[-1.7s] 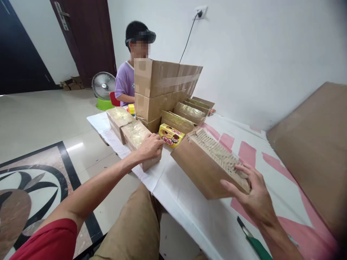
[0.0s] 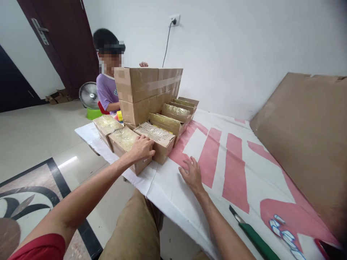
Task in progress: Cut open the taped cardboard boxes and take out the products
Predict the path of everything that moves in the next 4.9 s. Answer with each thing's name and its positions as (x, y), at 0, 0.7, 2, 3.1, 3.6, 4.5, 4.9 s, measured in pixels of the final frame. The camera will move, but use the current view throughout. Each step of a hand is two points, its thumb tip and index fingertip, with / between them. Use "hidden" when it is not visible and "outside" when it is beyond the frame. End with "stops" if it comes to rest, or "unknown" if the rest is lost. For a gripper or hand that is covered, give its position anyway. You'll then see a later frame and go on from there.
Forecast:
cardboard box with ribbed top: (156, 141) (156, 141) (160, 136) (165, 133) (167, 128) (170, 126) (172, 125)
left hand: (153, 151)/(152, 148) (156, 148)/(154, 141) (168, 154)/(154, 139) (172, 150)/(160, 136) (173, 143)/(162, 132) unknown
right hand: (181, 167)/(182, 162) (185, 171)/(183, 169) (185, 172)/(183, 168) (185, 172)/(183, 169) (186, 173)/(184, 171) (186, 173)/(184, 170) (185, 170)/(185, 167)

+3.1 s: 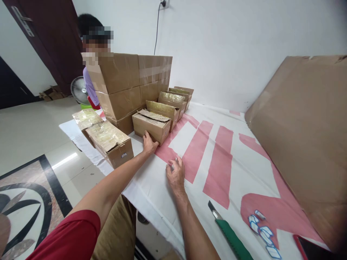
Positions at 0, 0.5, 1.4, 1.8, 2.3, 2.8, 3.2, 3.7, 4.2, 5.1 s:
cardboard box with ribbed top: (151, 126) (154, 120) (156, 118) stops
cardboard box with yellow tape: (110, 144) (110, 144) (110, 144) (110, 144) (111, 141) (153, 174) (181, 204) (185, 205) (186, 206) (178, 205)
green utility knife: (230, 233) (230, 233) (230, 233) (230, 233) (230, 233) (230, 233) (230, 233) (238, 250) (214, 228) (168, 186)
left hand: (157, 143)/(146, 130) (159, 136)/(149, 125) unknown
right hand: (168, 166)/(167, 162) (168, 166)/(167, 164) (169, 166)/(167, 164) (167, 163)/(168, 160) (105, 150)/(119, 130) (166, 194)/(163, 162) (236, 235)/(233, 208) (233, 242)/(227, 229) unknown

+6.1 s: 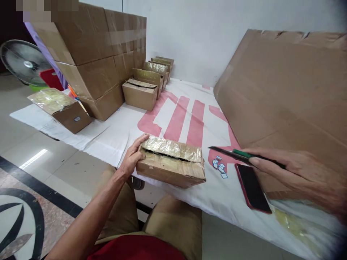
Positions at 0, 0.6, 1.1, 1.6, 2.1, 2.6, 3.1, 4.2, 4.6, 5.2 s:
cardboard box with yellow tape: (171, 162) (170, 160) (171, 162) (167, 169) (173, 162) (172, 158) (171, 156) (171, 160) stops
green utility knife: (243, 155) (216, 190) stops
green and white toothpaste tube: hidden hidden hidden (166, 163) (166, 163) (166, 163) (162, 153) (169, 140) (164, 109) (146, 107)
left hand: (142, 156)/(148, 136) (139, 158)/(139, 152) (139, 161)/(139, 152) (127, 162)/(137, 159) (149, 172)/(159, 171) (149, 173)/(161, 171) (151, 171)/(162, 168) (155, 155)/(149, 141) (122, 105)/(120, 104) (135, 105)/(136, 114)
right hand: (244, 157)/(239, 153) (214, 172)/(209, 168) (205, 169)/(206, 169) (200, 194)/(197, 190) (177, 154)/(172, 141) (175, 150)/(168, 147) (168, 158)/(164, 156) (168, 141)/(172, 132) (182, 116)/(181, 113) (159, 111)/(159, 113)

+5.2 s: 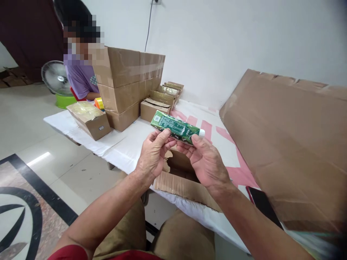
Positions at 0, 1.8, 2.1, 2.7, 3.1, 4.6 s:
cardboard box with yellow tape: (183, 176) (183, 176) (187, 174) (194, 170) (195, 171) (145, 121)
green and white toothpaste tube: (177, 128) (159, 122) (159, 122) (159, 122) (159, 122) hidden
left hand: (172, 126)/(165, 132) (156, 127)/(155, 126) (152, 189)/(157, 155) (173, 164)/(165, 148) (171, 164)/(165, 151) (141, 142)/(141, 136)

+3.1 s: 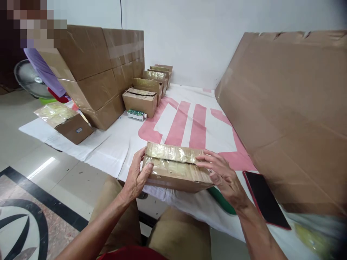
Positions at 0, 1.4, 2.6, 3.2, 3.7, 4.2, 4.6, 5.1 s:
cardboard box with yellow tape: (178, 168) (126, 115) stops
cardboard box with yellow tape: (64, 122) (64, 122) (156, 158) (159, 159) (169, 167) (160, 170) (162, 169) (167, 167)
green utility knife: (222, 201) (222, 201) (222, 201) (207, 185) (198, 171) (149, 157) (149, 158) (182, 161)
left hand: (151, 162)/(147, 147) (124, 139)/(123, 132) (178, 235)/(176, 190) (130, 142)/(137, 136) (137, 168)/(143, 149) (137, 170)/(142, 147) stops
right hand: (211, 174)/(198, 166) (142, 130)/(146, 122) (193, 157)/(184, 147) (208, 188)/(206, 180) (196, 171)/(192, 165) (155, 157)/(158, 156) (158, 158)/(162, 159) (190, 161)/(196, 167)

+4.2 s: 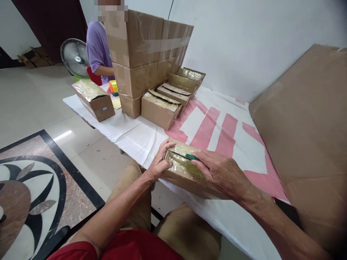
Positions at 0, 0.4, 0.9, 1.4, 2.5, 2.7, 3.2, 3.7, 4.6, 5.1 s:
cardboard box with yellow tape: (187, 171) (190, 171) (195, 171) (194, 172) (195, 172) (194, 172) (199, 174) (201, 174) (206, 179) (201, 186)
green utility knife: (191, 157) (189, 158) (223, 171) hidden hidden (291, 197) (251, 217) stops
left hand: (169, 166)/(175, 145) (168, 166)/(175, 145) (166, 165)/(173, 146) (167, 163)/(172, 146) (168, 163)/(172, 145) (170, 160)/(170, 142) (175, 169)/(171, 158) (172, 165)/(170, 159) (167, 159)/(167, 160) (170, 176)/(168, 179)
right hand: (193, 158)/(192, 158) (193, 160)/(195, 162) (228, 173)/(233, 180) unknown

